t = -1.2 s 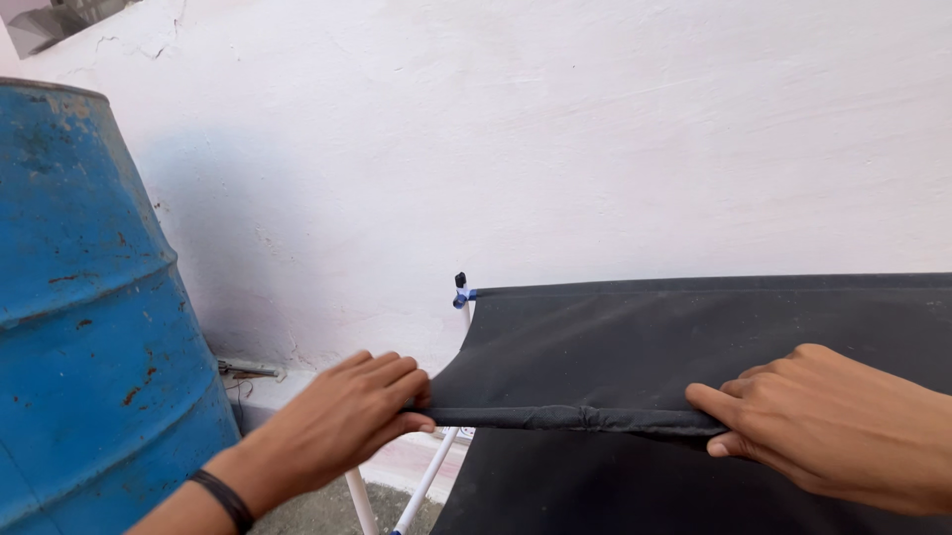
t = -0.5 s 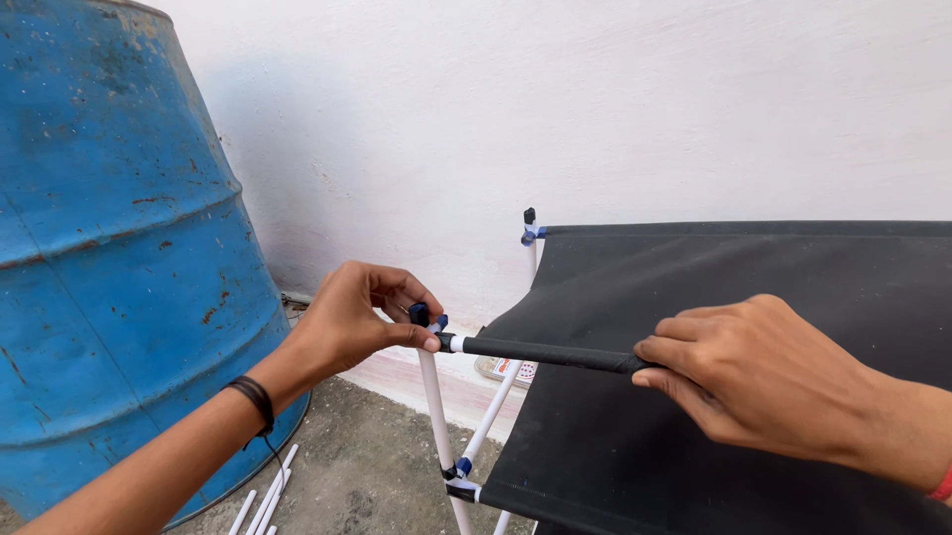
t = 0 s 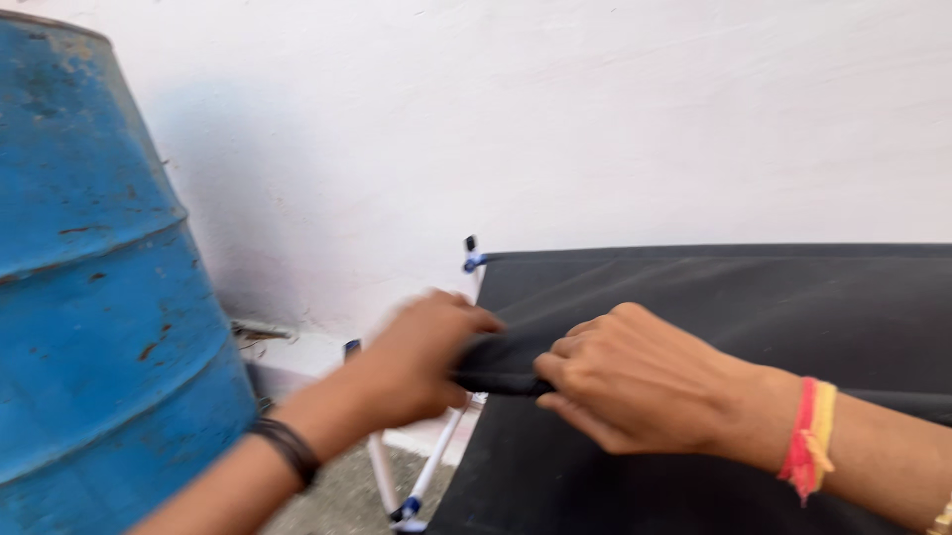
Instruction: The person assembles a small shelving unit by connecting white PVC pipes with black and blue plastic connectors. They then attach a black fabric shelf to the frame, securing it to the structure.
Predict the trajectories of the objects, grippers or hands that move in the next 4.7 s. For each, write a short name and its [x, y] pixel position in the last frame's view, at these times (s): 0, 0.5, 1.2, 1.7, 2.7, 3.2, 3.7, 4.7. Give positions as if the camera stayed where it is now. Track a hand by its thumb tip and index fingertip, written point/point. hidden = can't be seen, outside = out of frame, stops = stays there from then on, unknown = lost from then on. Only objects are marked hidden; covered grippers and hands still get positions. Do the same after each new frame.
black fabric shelf with pipe edges: [714, 320] [782, 319] [813, 329] [748, 311] [793, 294] [793, 291] [800, 300] [830, 254]
left hand: [465, 405]/[500, 325] [561, 395]/[588, 319] [836, 347]/[810, 289] outside outside outside outside outside
right hand: [555, 407]/[581, 391] [922, 366]/outside outside outside outside outside outside outside

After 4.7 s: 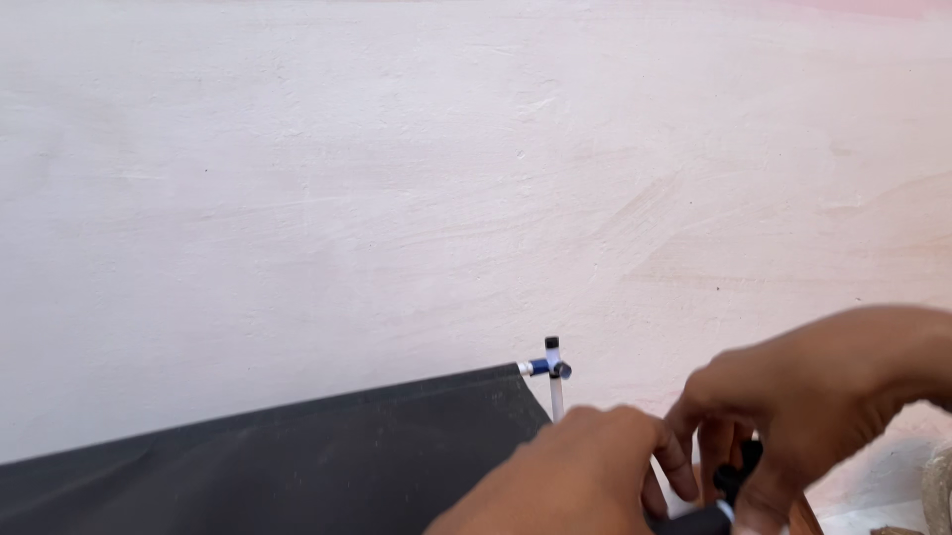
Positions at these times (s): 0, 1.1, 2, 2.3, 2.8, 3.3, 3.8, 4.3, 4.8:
black fabric shelf with pipe edges: [297, 473] [247, 479] [233, 460] [222, 447] [252, 451] stops
left hand: [702, 521]/[678, 484] [580, 476]/[591, 476] outside outside outside outside [517, 528]/[503, 409] [700, 444]/[703, 383] [760, 382]/[731, 330]
right hand: outside/[699, 491] [673, 436]/[682, 405] outside/[317, 450] outside/[267, 458] [270, 516]/[307, 426] [282, 440]/[327, 443] [622, 292]/[612, 339] [685, 342]/[662, 351] [710, 299]/[693, 314]

